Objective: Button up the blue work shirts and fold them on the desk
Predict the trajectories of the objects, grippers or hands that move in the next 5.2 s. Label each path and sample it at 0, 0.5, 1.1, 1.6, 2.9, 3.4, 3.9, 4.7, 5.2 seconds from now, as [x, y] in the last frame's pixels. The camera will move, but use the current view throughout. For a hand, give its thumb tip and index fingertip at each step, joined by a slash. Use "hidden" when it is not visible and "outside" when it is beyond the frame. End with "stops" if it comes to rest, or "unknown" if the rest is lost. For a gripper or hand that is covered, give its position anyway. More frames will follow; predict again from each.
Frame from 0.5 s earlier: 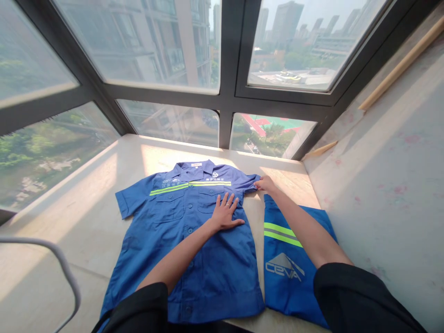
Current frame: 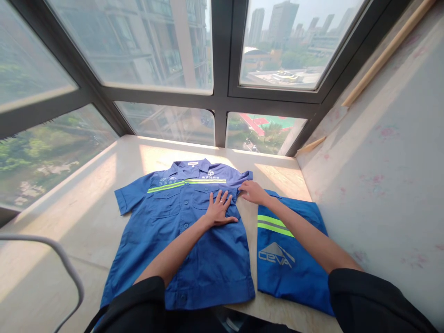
blue short-sleeved button-up work shirt: [186, 225] [185, 228] [189, 228] [186, 227] [183, 232] [180, 234] [175, 241] stops
left hand: [237, 219]/[232, 196] [230, 213]/[227, 195] [166, 212]/[159, 203] [164, 211]/[160, 202] [127, 227]/[124, 230] [120, 228]/[121, 232] unknown
right hand: [243, 195]/[239, 189] [249, 195]/[249, 197] [233, 199]/[237, 204] [238, 209]/[242, 207] [233, 228]/[238, 229] [230, 282]/[229, 267] [235, 295]/[237, 292] [226, 298]/[231, 300] [237, 288]/[236, 281]

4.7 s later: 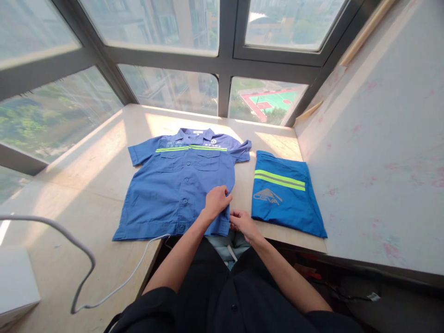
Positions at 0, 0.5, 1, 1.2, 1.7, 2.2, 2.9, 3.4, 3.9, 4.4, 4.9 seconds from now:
left hand: [230, 195]/[227, 194] [224, 192]/[225, 196] [232, 236]/[237, 210] [223, 234]/[234, 219] [234, 241]/[235, 221] [229, 211]/[224, 195] [229, 155]/[229, 150] [238, 157]/[231, 145] [236, 157]/[228, 144] [238, 155]/[228, 143] [236, 144]/[231, 138]
right hand: [226, 218]/[229, 220] [235, 212]/[234, 211] [234, 159]/[235, 162] unknown

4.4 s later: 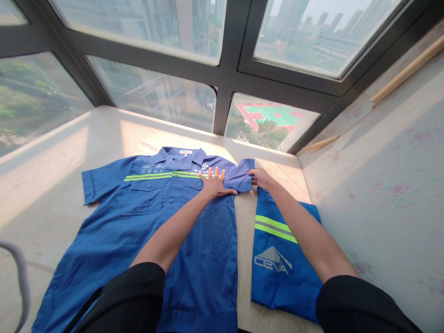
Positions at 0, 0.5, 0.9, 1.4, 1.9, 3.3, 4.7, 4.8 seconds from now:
left hand: [236, 190]/[224, 171] [234, 173]/[228, 163] [236, 173]/[226, 159] [220, 162]/[224, 160] [231, 171]/[231, 162] [204, 177]/[192, 169] [230, 171]/[229, 161] [230, 173]/[228, 163]
right hand: [246, 173]/[247, 173] [246, 175]/[247, 175] [242, 173]/[242, 173] [224, 195]/[216, 187] [214, 205]/[215, 189] [231, 206]/[225, 196] [221, 206]/[222, 192] [220, 208]/[222, 193]

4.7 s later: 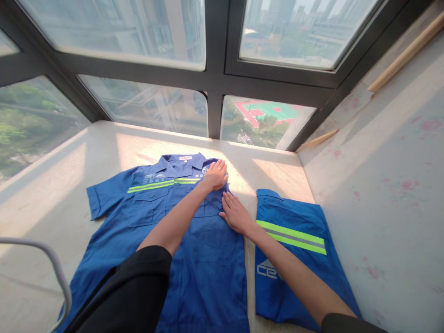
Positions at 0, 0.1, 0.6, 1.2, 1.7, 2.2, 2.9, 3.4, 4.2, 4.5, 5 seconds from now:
blue short-sleeved button-up work shirt: [170, 237] [170, 236] [170, 235] [171, 236] [171, 238] [182, 238] [186, 239] [182, 241] stops
left hand: [227, 176]/[226, 165] [227, 177]/[225, 166] [227, 177]/[226, 166] [225, 177]/[225, 166] [227, 176]/[225, 167] [157, 182]/[159, 175] [112, 198]/[104, 200] [112, 179]/[107, 178] [122, 207]/[123, 189] [120, 208]/[126, 202] [112, 211]/[121, 204]
right hand: [220, 213]/[220, 198] [219, 215]/[220, 199] [219, 228]/[220, 205] [215, 198]/[221, 182] [215, 202]/[222, 187] [220, 202]/[226, 188] [135, 217]/[128, 203] [133, 211]/[127, 207] unknown

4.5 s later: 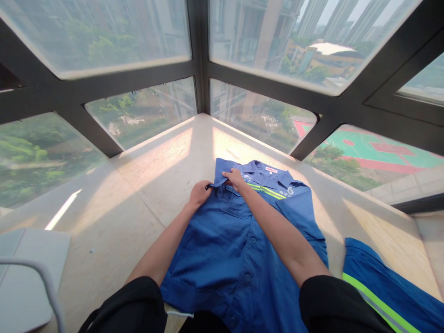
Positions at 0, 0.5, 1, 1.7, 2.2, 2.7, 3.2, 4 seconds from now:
left hand: [211, 187]/[214, 184] [206, 187]/[211, 184] [211, 187]/[211, 184] [220, 178]/[222, 170] [231, 177]/[230, 169] [235, 165]/[233, 164] [230, 160]/[229, 160] [233, 163]/[232, 165]
right hand: [222, 174]/[225, 172] [229, 187]/[234, 184] [238, 186]/[241, 182] [240, 180]/[236, 170] [237, 176]/[236, 168] [241, 178]/[240, 171] [244, 177]/[245, 167] [244, 178]/[242, 172]

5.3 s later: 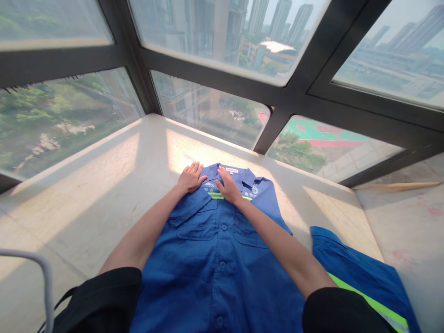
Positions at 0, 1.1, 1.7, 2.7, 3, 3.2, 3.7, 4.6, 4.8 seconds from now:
left hand: [205, 176]/[204, 165] [252, 180]/[252, 172] [252, 179]/[250, 169] [191, 167]/[194, 168] [192, 169]/[192, 169] [191, 168]/[191, 168] [187, 169]/[188, 163] [157, 211]/[161, 211] [158, 205]/[162, 209]
right hand: [216, 180]/[216, 168] [259, 184]/[258, 176] [262, 186]/[267, 178] [223, 190]/[220, 176] [212, 191]/[213, 179] [214, 191]/[214, 180] [214, 191]/[214, 180] [186, 208]/[186, 196] [187, 196]/[185, 183]

